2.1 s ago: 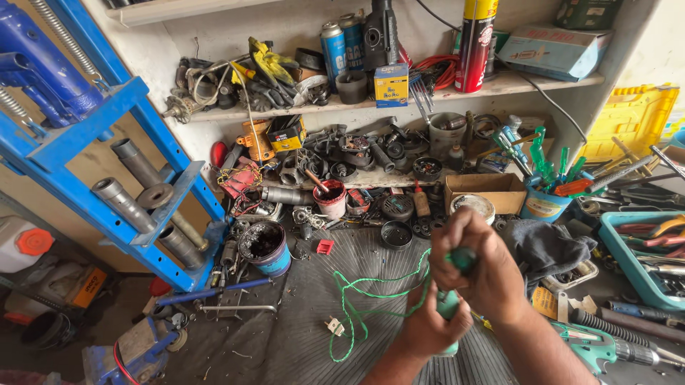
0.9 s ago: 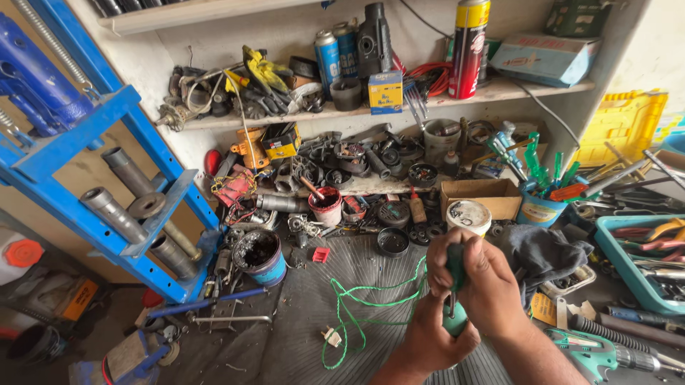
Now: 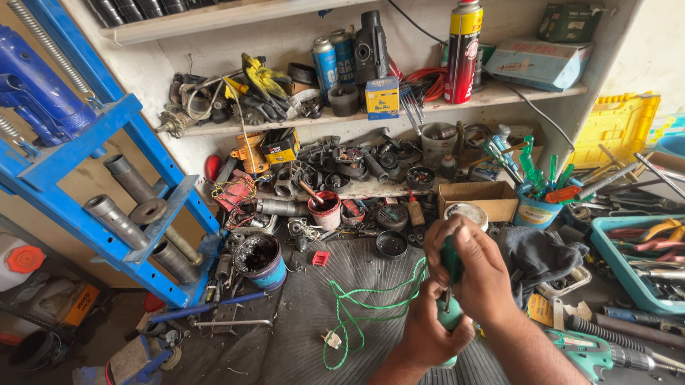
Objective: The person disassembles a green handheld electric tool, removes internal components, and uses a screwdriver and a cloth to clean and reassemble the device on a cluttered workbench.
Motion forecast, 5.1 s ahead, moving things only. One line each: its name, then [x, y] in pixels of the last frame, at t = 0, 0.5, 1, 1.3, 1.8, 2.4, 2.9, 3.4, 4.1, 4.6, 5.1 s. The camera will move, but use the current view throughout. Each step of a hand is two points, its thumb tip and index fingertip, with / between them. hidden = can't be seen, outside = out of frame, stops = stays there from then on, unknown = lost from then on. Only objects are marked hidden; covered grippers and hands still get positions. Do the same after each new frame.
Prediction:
left hand: [465, 318]/[448, 279] [470, 319]/[448, 281] [471, 320]/[451, 284] [467, 318]/[450, 281] [463, 319]/[447, 281] [465, 320]/[444, 277] [464, 319]/[446, 279] [463, 318]/[443, 283] [444, 304]/[455, 295] [447, 302]/[441, 289] [435, 296]/[442, 278]
right hand: [466, 234]/[443, 251] [468, 230]/[443, 256] [466, 226]/[443, 248] [461, 244]/[457, 242] [470, 251]/[456, 243] [470, 235]/[441, 257] [473, 233]/[431, 252] [472, 245]/[446, 242] [452, 263]/[440, 253] [434, 289]/[443, 263] [437, 284]/[443, 270]

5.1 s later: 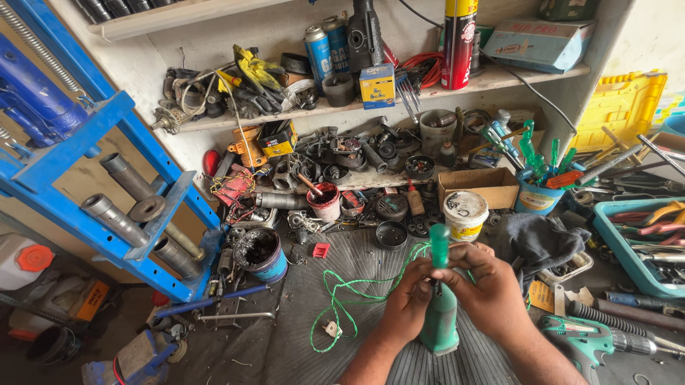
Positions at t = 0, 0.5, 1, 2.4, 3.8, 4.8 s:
green-handled screwdriver: [440, 252] [521, 254] [457, 295] stops
green corded power tool body: [440, 323] [434, 322] [409, 310] [415, 342] [433, 344] [437, 339]
green plastic tool end cover: [440, 301] [427, 295] [381, 284] hidden [364, 300] [355, 309]
left hand: [433, 286]/[440, 268] [441, 294]/[434, 282] [373, 279]/[371, 277] [402, 365]/[399, 324] [384, 362]/[394, 320] [411, 341]/[409, 335]
right hand: [435, 274]/[441, 260] [492, 261]/[476, 255] [453, 315]/[460, 290] [420, 366]/[422, 326] [439, 368]/[437, 322] [450, 359]/[428, 320]

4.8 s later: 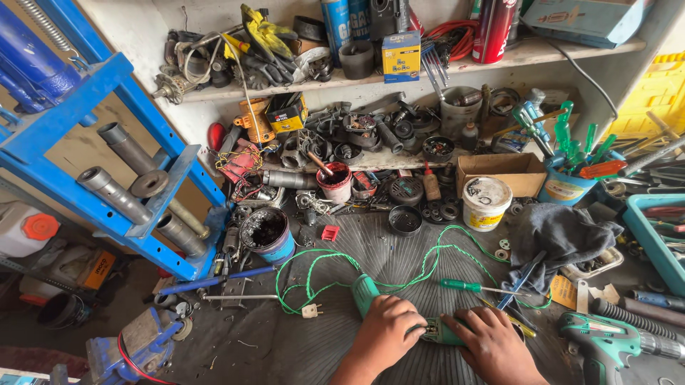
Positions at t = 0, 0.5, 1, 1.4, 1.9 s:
green corded power tool body: [449, 332] [448, 335] [449, 335] [448, 335] [467, 331]
right hand: [462, 351]/[441, 312] [461, 350]/[441, 317] [461, 349]/[441, 318] [460, 349]/[441, 315] [511, 314]/[512, 307]

